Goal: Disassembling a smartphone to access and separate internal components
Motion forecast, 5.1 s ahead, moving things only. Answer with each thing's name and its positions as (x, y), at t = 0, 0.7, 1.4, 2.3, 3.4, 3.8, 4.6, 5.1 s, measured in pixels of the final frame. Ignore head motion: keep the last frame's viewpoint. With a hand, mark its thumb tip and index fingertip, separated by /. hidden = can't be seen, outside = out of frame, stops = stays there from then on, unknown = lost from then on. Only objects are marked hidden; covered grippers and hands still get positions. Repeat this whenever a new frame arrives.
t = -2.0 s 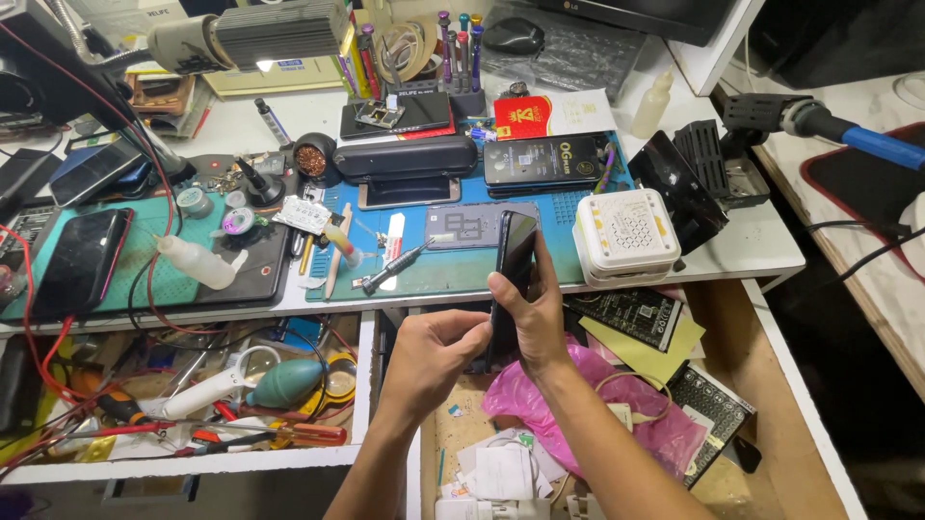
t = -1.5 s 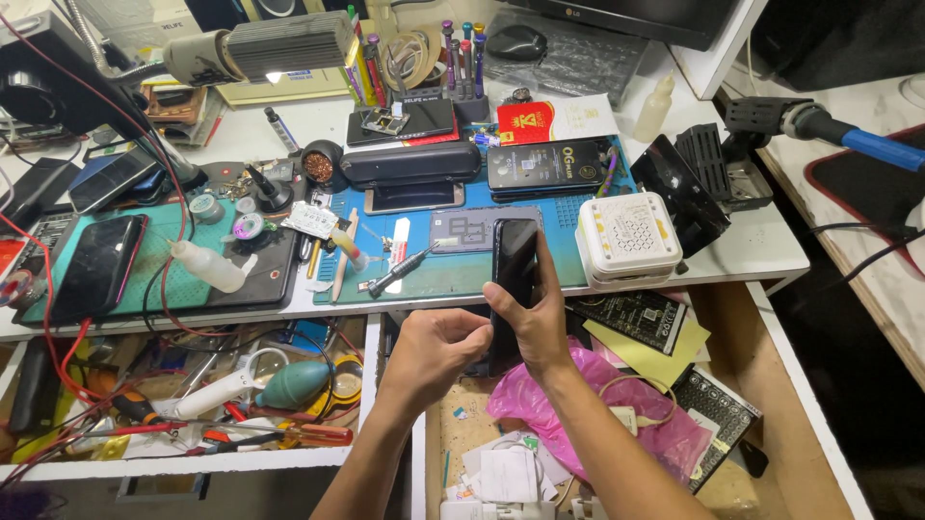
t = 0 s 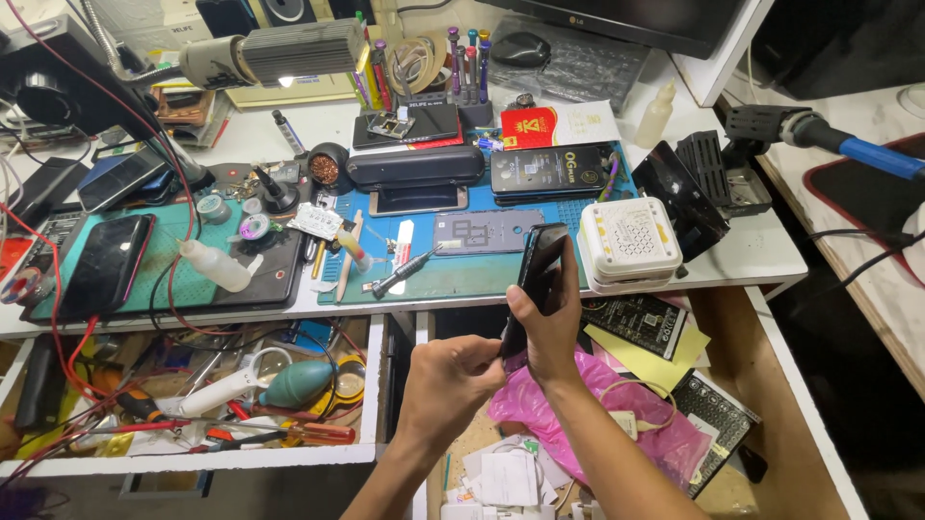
left hand: (498, 361)/(481, 385) (499, 378)/(509, 364) (495, 385)/(508, 367) (520, 381)/(522, 371) (507, 380)/(508, 364) (521, 378)/(519, 360) (510, 368)/(518, 355) (515, 372)/(521, 351)
right hand: (513, 288)/(567, 237) (515, 286)/(548, 240) (516, 280)/(525, 254) (537, 283)/(516, 280) (543, 283)/(506, 264) (547, 281)/(512, 264) (546, 275)/(521, 297) (548, 276)/(522, 297)

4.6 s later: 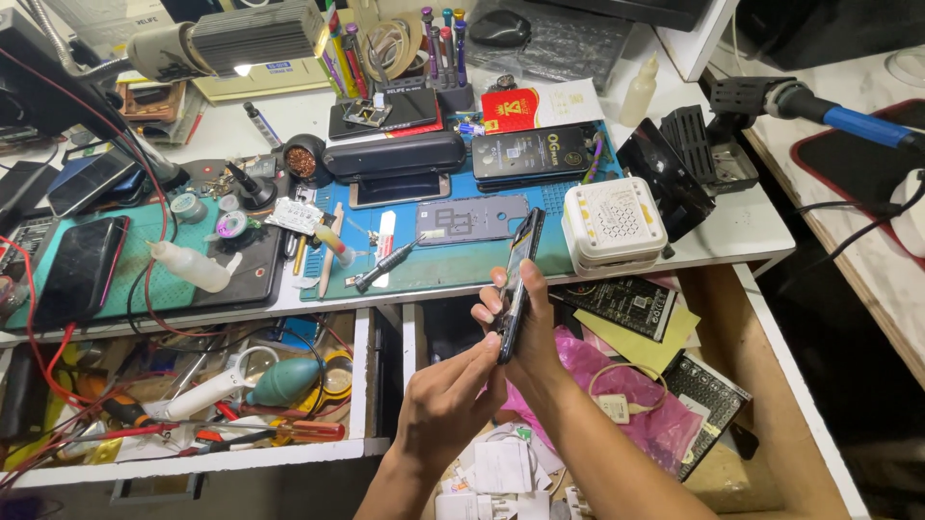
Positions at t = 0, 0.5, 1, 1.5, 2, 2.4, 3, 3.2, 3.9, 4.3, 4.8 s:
black smartphone with exposed battery: (517, 286) (519, 287) (510, 299) (504, 301) (503, 303) (501, 304) (500, 300) (498, 299) (506, 289) stops
left hand: (491, 359)/(498, 346) (497, 364)/(501, 342) (538, 382)/(495, 347) (534, 387)/(486, 357) (533, 390)/(489, 364) (533, 392)/(492, 367) (529, 389)/(483, 363) (524, 390)/(478, 364) (494, 369)/(491, 352) (480, 365)/(483, 350) (475, 367)/(478, 349)
right hand: (527, 262)/(503, 286) (530, 264)/(504, 286) (543, 276)/(463, 246) (540, 276)/(450, 252) (538, 275)/(447, 256) (537, 279)/(442, 258) (537, 277)/(447, 254) (534, 275)/(448, 254) (522, 266)/(495, 285) (500, 268)/(501, 239) (505, 269)/(504, 243)

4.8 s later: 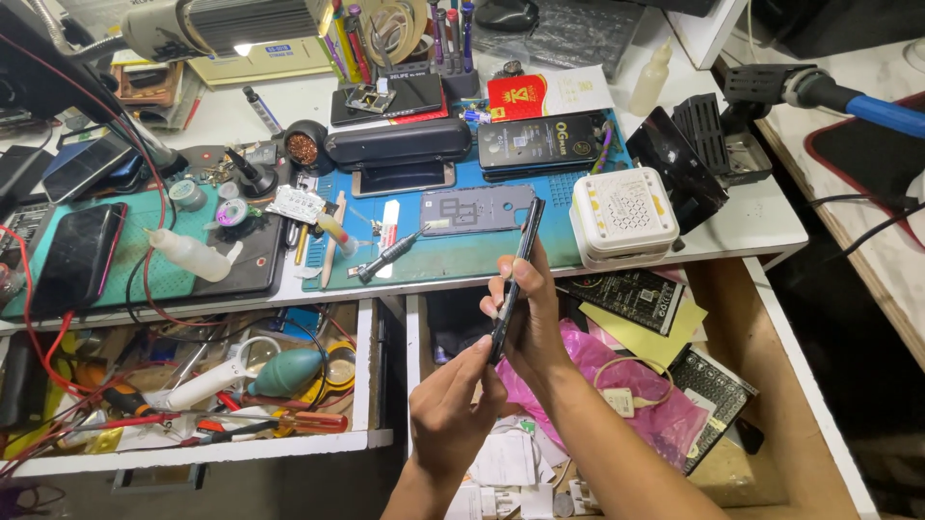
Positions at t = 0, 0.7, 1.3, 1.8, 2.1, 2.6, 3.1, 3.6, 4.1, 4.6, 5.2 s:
black smartphone with exposed battery: (516, 282) (519, 280) (514, 280) (513, 280) (515, 281) (514, 284) (508, 291) stops
left hand: (483, 362)/(487, 344) (488, 363)/(492, 342) (491, 360)/(493, 342) (485, 359)/(491, 342) (485, 360)/(495, 342) (492, 359)/(497, 350) (495, 374)/(498, 359) (492, 382)/(500, 364) (490, 375)/(502, 349) (505, 367)/(513, 347) (522, 381)/(515, 325)
right hand: (515, 262)/(514, 235) (522, 261)/(516, 245) (525, 258)/(514, 274) (526, 257)/(515, 276) (528, 257)/(502, 281) (532, 261)/(498, 246) (532, 265)/(485, 256) (516, 268)/(470, 275) (522, 266)/(476, 266) (530, 268)/(484, 258) (529, 273)/(485, 264)

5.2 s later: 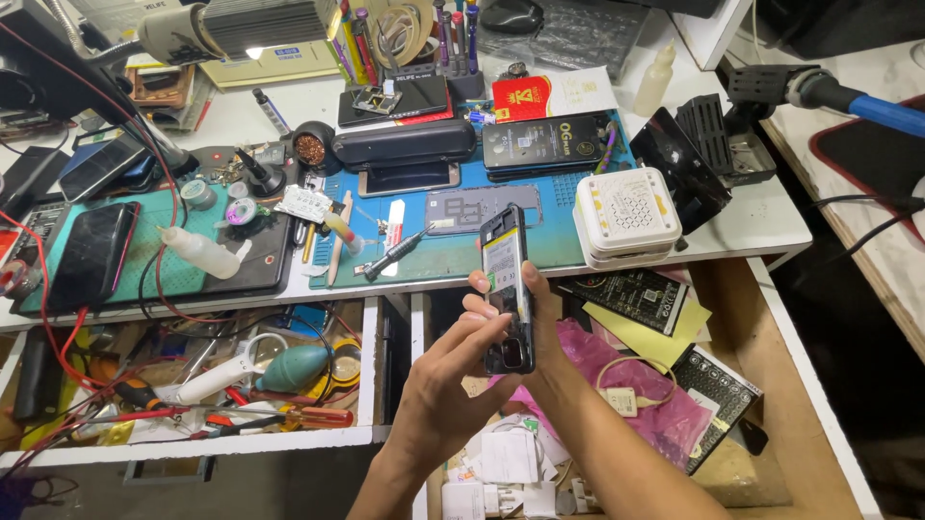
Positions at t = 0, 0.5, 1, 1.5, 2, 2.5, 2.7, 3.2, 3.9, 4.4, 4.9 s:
black smartphone with exposed battery: (506, 290) (510, 292) (496, 311) (492, 312) (494, 307) (495, 305) (494, 312) (518, 363) (500, 305) (501, 295) (499, 285)
left hand: (521, 372)/(514, 317) (528, 378)/(514, 349) (519, 411)/(522, 410) (516, 407)/(520, 407) (531, 397)/(522, 407) (527, 396)/(528, 409) (524, 408)/(528, 418) (539, 444)/(549, 442) (535, 384)/(530, 383) (519, 392)/(508, 371) (497, 365)/(487, 342)
right hand: (529, 266)/(486, 259) (540, 276)/(470, 236) (529, 322)/(440, 252) (534, 322)/(438, 256) (539, 315)/(441, 257) (541, 311)/(435, 260) (546, 315)/(434, 263) (562, 338)/(431, 285) (541, 300)/(442, 244) (537, 274)/(459, 241) (522, 261)/(486, 265)

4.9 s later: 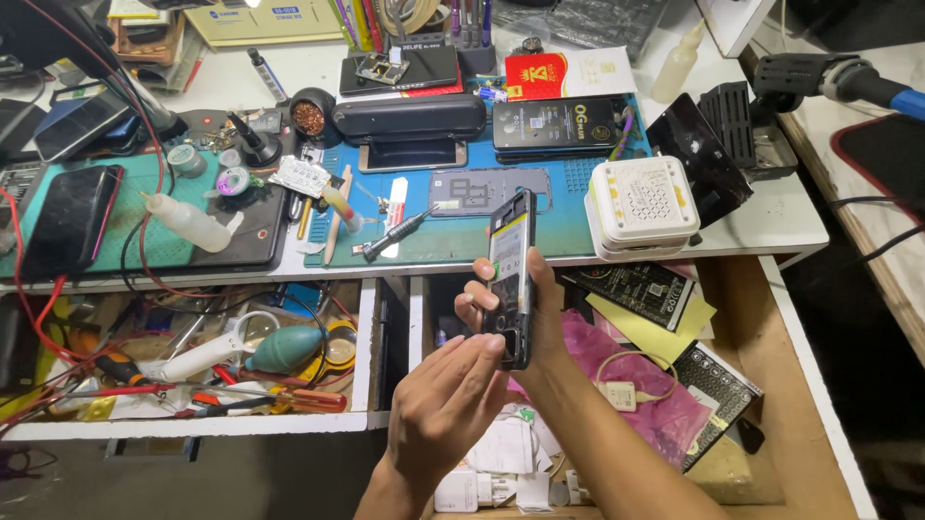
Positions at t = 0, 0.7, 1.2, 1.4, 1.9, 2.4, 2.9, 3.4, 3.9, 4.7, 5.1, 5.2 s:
black smartphone with exposed battery: (510, 280) (514, 277) (516, 281) (519, 281) (509, 285) (508, 289) (504, 288) (499, 288) (487, 297) (486, 285) stops
left hand: (505, 365)/(497, 342) (483, 363)/(488, 339) (478, 365)/(486, 341) (491, 367)/(487, 340) (485, 370)/(486, 355) (496, 368)/(492, 347) (508, 374)/(515, 338) (491, 376)/(499, 341) (479, 341)/(478, 303) (471, 330)/(485, 315) (472, 339)/(488, 332) (469, 344)/(491, 319)
right hand: (535, 255)/(495, 257) (516, 256)/(513, 251) (520, 260)/(516, 256) (534, 255)/(501, 279) (538, 254)/(491, 248) (532, 263)/(477, 248) (530, 270)/(487, 290) (523, 269)/(484, 290) (500, 279)/(485, 227) (481, 291)/(505, 226) stops

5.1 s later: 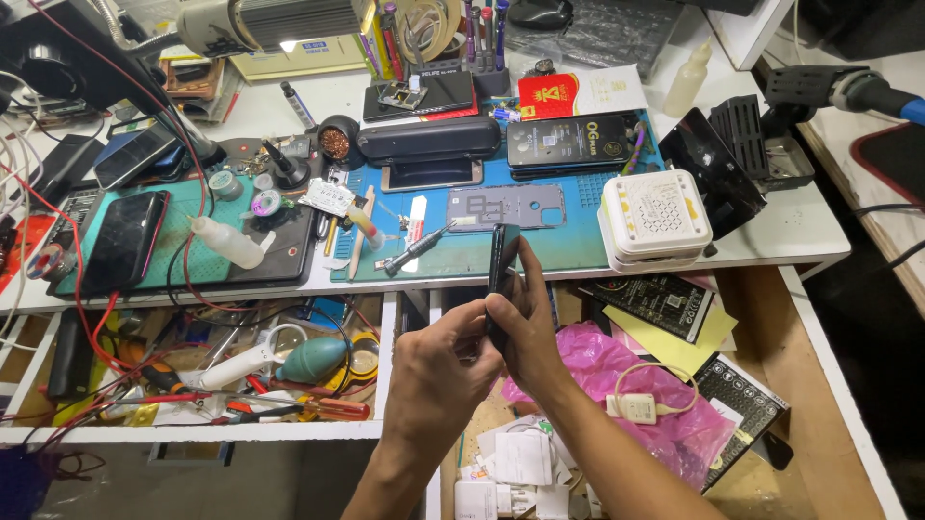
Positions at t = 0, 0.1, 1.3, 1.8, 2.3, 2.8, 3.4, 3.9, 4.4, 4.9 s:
black smartphone with exposed battery: (502, 293) (503, 294) (509, 307) (514, 302) stops
left hand: (485, 343)/(500, 336) (483, 348)/(503, 324) (486, 357)/(477, 295) (514, 403)/(485, 340) (527, 402)/(494, 339) (516, 397)/(495, 339) (513, 396)/(495, 341) (508, 392)/(490, 341) (527, 403)/(497, 347) (535, 398)/(462, 318)
right hand: (490, 298)/(517, 238) (488, 300)/(520, 238) (512, 288)/(501, 265) (534, 278)/(503, 249) (537, 281)/(500, 243) (540, 280)/(501, 243) (542, 278)/(500, 247) (543, 278)/(497, 248) (555, 276)/(490, 255) (554, 275)/(468, 270)

